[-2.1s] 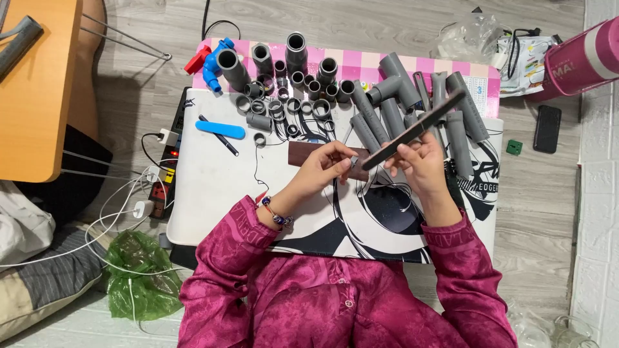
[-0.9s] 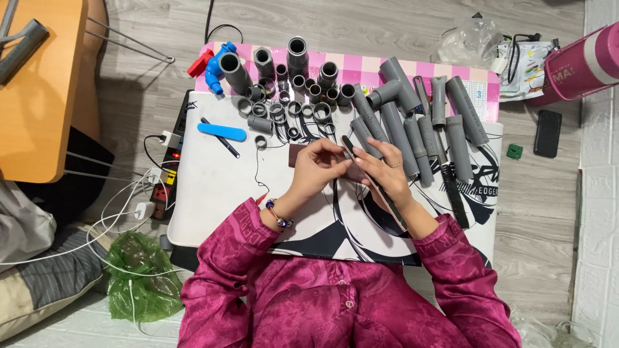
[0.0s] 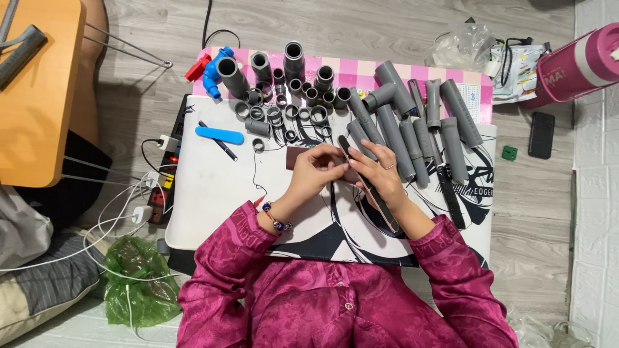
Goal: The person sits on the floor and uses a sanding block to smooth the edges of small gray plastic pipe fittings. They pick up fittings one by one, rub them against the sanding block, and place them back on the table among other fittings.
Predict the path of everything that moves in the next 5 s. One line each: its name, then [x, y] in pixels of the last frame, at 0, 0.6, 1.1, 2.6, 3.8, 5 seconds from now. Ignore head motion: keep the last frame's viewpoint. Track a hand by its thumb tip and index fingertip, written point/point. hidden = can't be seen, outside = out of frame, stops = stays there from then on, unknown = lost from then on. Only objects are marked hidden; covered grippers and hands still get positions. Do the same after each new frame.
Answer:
long black sanding file: [368, 184] [370, 183] [368, 182] [384, 195] [370, 189] [372, 190]
right hand: [353, 186]/[348, 161] [356, 185]/[350, 156] [354, 187]/[348, 156] [363, 170]/[360, 162] [354, 172]/[356, 168] [358, 178]/[357, 172]

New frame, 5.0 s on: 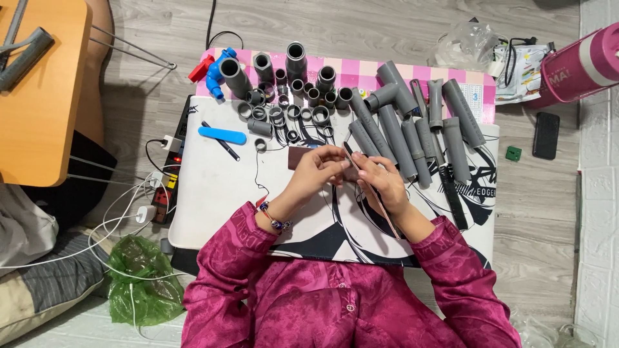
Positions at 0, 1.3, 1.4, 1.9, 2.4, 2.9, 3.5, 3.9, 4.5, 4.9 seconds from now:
small gray plastic pipe ring: [348, 159] [349, 166] [350, 168] [358, 175] [349, 164] [353, 170] [358, 177] [362, 180] [350, 168] [352, 167]
left hand: [346, 164]/[344, 156] [347, 171]/[351, 156] [353, 179]/[357, 163] [353, 176]/[355, 168] [348, 167]/[349, 155] [356, 183]/[357, 172] [352, 176]/[352, 165] [356, 182]/[356, 174] [353, 172]/[355, 169] [349, 168]/[354, 164]
right hand: [358, 179]/[357, 172] [353, 182]/[354, 173] [352, 181]/[353, 174] [355, 183]/[359, 169] [354, 185]/[358, 170] stops

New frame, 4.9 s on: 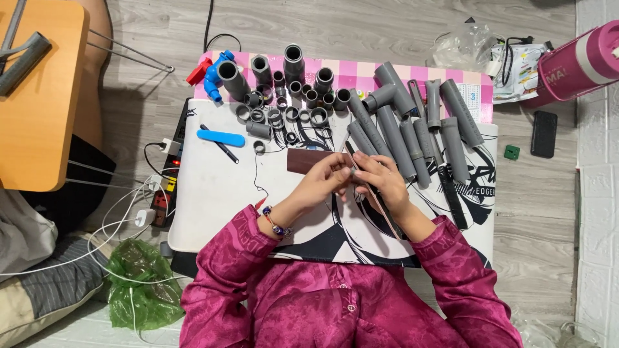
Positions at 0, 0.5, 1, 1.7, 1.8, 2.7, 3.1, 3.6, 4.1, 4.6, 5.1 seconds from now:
long black sanding file: [373, 192] [373, 193] [371, 195] [369, 194] [369, 192] [372, 194] [372, 195] [370, 195] [374, 195] [399, 189] [393, 186]
small gray plastic pipe ring: [352, 168] hidden hidden hidden hidden [344, 163] [348, 173] [350, 171] [347, 172] [355, 186] [365, 188]
left hand: [349, 168]/[355, 165] [355, 181]/[362, 184] [359, 183]/[345, 198] [336, 159]/[344, 176] [349, 171]/[346, 186] [342, 165]/[347, 175] [351, 171]/[345, 180] [353, 173]/[351, 179] [352, 171]/[353, 170] [365, 197]/[354, 185] [365, 194]/[369, 176]
right hand: [352, 188]/[354, 171] [351, 183]/[354, 173] [348, 181]/[350, 172] [353, 187]/[351, 170] [354, 188]/[353, 169] [358, 191]/[357, 166] [356, 193]/[355, 168] [353, 196]/[357, 170] [358, 193]/[358, 170] [409, 199]/[387, 162] [381, 181]/[371, 174]

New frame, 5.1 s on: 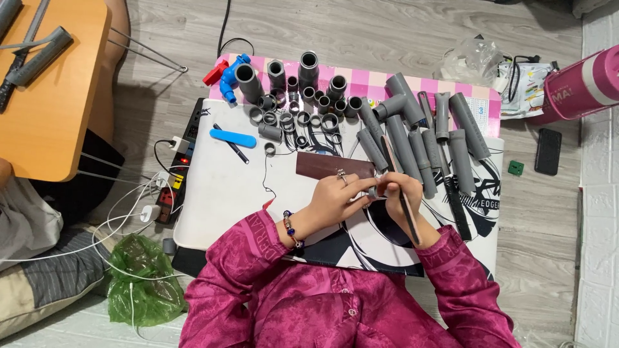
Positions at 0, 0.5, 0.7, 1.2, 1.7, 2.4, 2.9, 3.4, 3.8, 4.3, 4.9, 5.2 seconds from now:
long black sanding file: [400, 190] [391, 189] [392, 191] [390, 188] [391, 187] [387, 188] [388, 189] [386, 186] [381, 186] [383, 186] [387, 182] [392, 188]
small gray plastic pipe ring: [372, 191] [373, 186] [372, 188] [370, 183] [372, 182] [369, 181] [371, 179] [368, 179] [364, 178] [360, 178] [357, 180] [352, 171]
left hand: [373, 197]/[378, 180] [370, 191]/[378, 175] [372, 193]/[377, 179] [368, 188]/[373, 177] [367, 189]/[377, 175] [366, 187]/[374, 172] [363, 183]/[374, 168] [361, 176]/[371, 169] [358, 171]/[370, 168] [355, 168]/[367, 172] [351, 166]/[361, 178] [346, 159]/[358, 164]
right hand: [389, 186]/[379, 178] [366, 187]/[384, 184] [371, 185]/[384, 185] [370, 186]/[381, 184] [367, 187]/[383, 181] [367, 186]/[380, 183] [368, 184]/[382, 183] [364, 186]/[380, 184] [366, 184]/[375, 186] [364, 183]/[376, 185] [361, 182]/[379, 180] [375, 184]/[380, 164]

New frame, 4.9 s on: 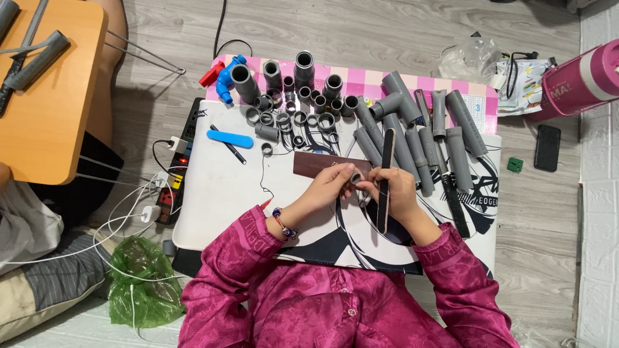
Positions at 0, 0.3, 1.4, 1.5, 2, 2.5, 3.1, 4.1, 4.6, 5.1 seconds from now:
long black sanding file: [386, 181] [391, 186] [399, 169] [396, 171] [403, 167] [403, 170] [402, 171] [423, 168] [420, 171] [416, 172]
small gray plastic pipe ring: [356, 179] [352, 170] [347, 163] [354, 167] [352, 161] [362, 168] [362, 168] [345, 150] [344, 155] [344, 161]
left hand: [351, 165]/[360, 177] [345, 158]/[357, 163] [352, 168]/[352, 156] [356, 173]/[357, 162] [356, 166]/[356, 156] [362, 172]/[362, 161] [362, 172]/[363, 162] [340, 154]/[343, 138] [345, 162]/[349, 145] [347, 165]/[350, 151]
right hand: [360, 180]/[378, 178] [374, 182]/[379, 162] [386, 164]/[368, 156] [380, 165]/[363, 157] [389, 162]/[371, 153] [386, 163]/[369, 153] [383, 164]/[368, 153] [416, 159]/[402, 143] [408, 164]/[398, 146] [404, 165]/[392, 148]

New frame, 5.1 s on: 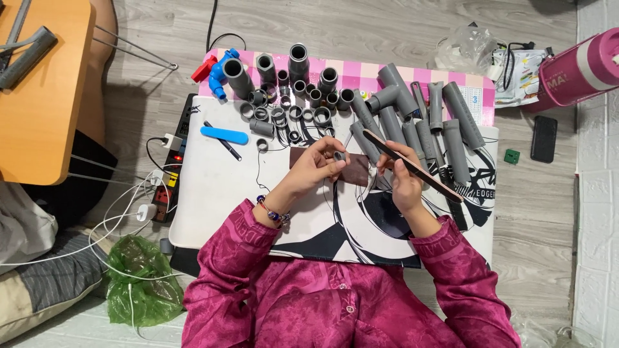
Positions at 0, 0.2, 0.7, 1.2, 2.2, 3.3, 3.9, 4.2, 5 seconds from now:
long black sanding file: [413, 166] [412, 166] [409, 166] [409, 167] [382, 183] [388, 189] [377, 191] stops
small gray plastic pipe ring: [339, 157] [337, 157] [338, 153] [342, 151] [357, 168] [350, 160] [343, 154] [341, 153] [340, 149]
left hand: [343, 161]/[345, 147] [342, 161]/[340, 149] [340, 156]/[344, 146] [339, 153]/[348, 137] [357, 176]/[359, 160] [348, 166]/[350, 156] [345, 159]/[344, 150] [342, 158]/[341, 153] [340, 154]/[336, 150]
right hand: [400, 159]/[389, 142] [400, 160]/[387, 143] [397, 160]/[384, 144] [397, 160]/[384, 143] [361, 174]/[359, 168] [377, 196]/[369, 154] [359, 204]/[353, 160] [358, 204]/[352, 160] [352, 185]/[351, 159]

